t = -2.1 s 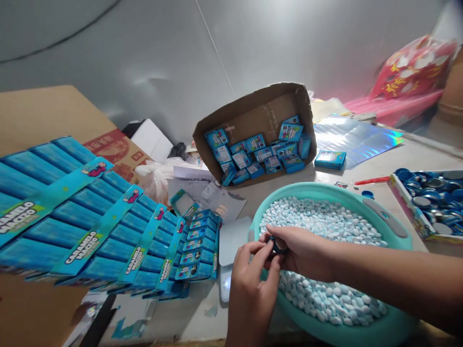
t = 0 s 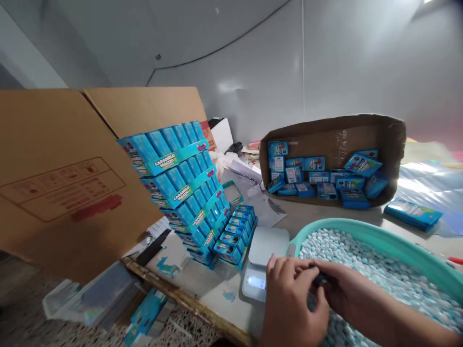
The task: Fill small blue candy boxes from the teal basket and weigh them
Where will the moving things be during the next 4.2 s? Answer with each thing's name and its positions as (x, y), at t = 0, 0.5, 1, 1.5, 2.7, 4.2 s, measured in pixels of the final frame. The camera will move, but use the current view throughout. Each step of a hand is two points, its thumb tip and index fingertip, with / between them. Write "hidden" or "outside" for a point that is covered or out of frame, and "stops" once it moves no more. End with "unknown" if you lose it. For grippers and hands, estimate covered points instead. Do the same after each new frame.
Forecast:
bunch of dark blue round caps: (320, 280) (322, 268) (324, 275) (328, 266) (314, 282) (318, 266)
dark blue round cap: (312, 300) (275, 273) (251, 256) (234, 243) hidden hidden
dark blue round cap: hidden hidden hidden hidden (311, 286) (236, 239)
left hand: (317, 290)/(323, 273) (329, 287)/(343, 282) (330, 298)/(343, 297) (237, 241)/(239, 242) (314, 287)/(316, 275) (245, 230)/(240, 223)
right hand: (306, 262)/(305, 264) (308, 257)/(306, 259) (308, 256)/(307, 262) (320, 249)/(315, 249) (307, 270)/(302, 264) (314, 258)/(308, 252)

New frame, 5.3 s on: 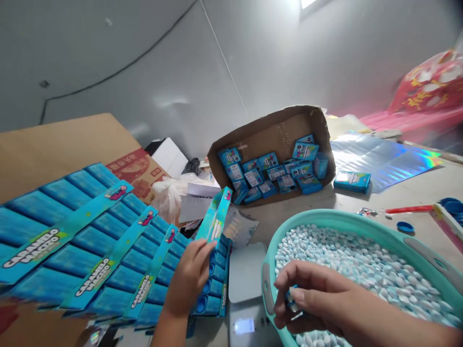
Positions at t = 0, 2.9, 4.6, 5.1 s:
small blue candy box: (352, 181) (353, 210) (296, 252) (313, 263)
empty blue cardboard display tray: (213, 222) (191, 280) stops
left hand: (207, 252)/(216, 240) (244, 333)/(222, 310) (307, 272)/(280, 222) (342, 301)/(304, 230)
right hand: (293, 305)/(281, 293) (367, 231)/(338, 200) (315, 265)/(321, 276) unknown

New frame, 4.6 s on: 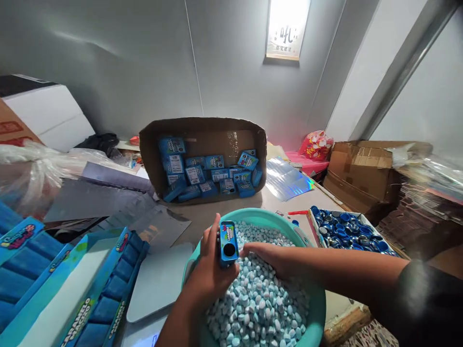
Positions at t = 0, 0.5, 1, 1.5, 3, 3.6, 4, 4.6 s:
small blue candy box: (228, 242) (241, 248) (244, 253) (242, 253) (239, 253) (240, 256) (241, 258) (237, 252)
handful of pale blue candies: hidden hidden hidden (253, 245) (251, 252) (248, 253) (248, 255) hidden
left hand: (234, 260)/(218, 215) (256, 276)/(238, 222) (262, 276)/(243, 227) (258, 274)/(243, 227) (255, 264)/(243, 230) (249, 267)/(244, 232) (251, 267)/(242, 226) (250, 267)/(237, 237)

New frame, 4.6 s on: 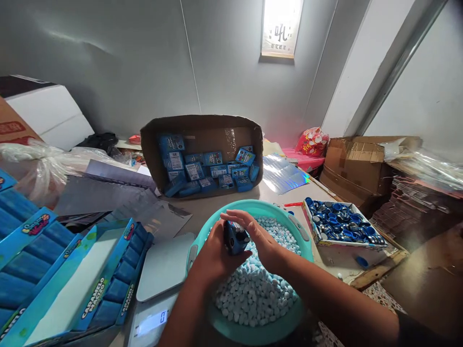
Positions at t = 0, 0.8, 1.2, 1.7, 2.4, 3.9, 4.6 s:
handful of pale blue candies: hidden hidden hidden hidden hidden (244, 212) (244, 223)
left hand: (246, 251)/(234, 225) (248, 252)/(234, 216) (248, 251)/(230, 215) (246, 255)/(231, 217) (248, 254)/(231, 218) (243, 248)/(227, 214) (247, 246)/(239, 218)
right hand: (251, 222)/(226, 215) (250, 216)/(235, 206) (239, 227)/(234, 228) (241, 244)/(238, 241) (246, 229)/(239, 218) (241, 199)/(241, 203) (246, 205)/(242, 213)

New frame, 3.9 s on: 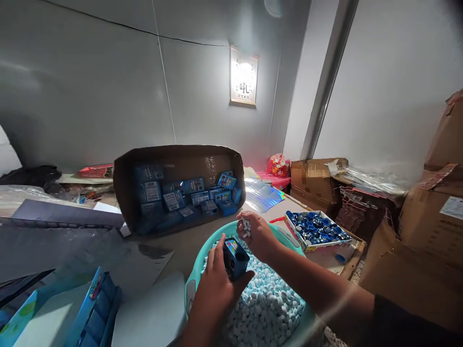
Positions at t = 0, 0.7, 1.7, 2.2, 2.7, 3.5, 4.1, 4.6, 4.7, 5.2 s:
small blue candy box: (234, 258) (240, 262) (240, 261) (239, 263) (237, 265) (229, 262) (135, 306) (149, 314) stops
handful of pale blue candies: (245, 227) (247, 237) (243, 235) (242, 242) (239, 243) hidden hidden hidden hidden hidden
left hand: (247, 267)/(224, 236) (250, 263)/(237, 237) (242, 250)/(240, 239) unknown
right hand: (241, 215)/(240, 220) (247, 220)/(243, 229) (239, 226)/(241, 242) (239, 233)/(239, 246) (239, 234)/(232, 231) (248, 201)/(239, 207) (239, 294)/(224, 277) unknown

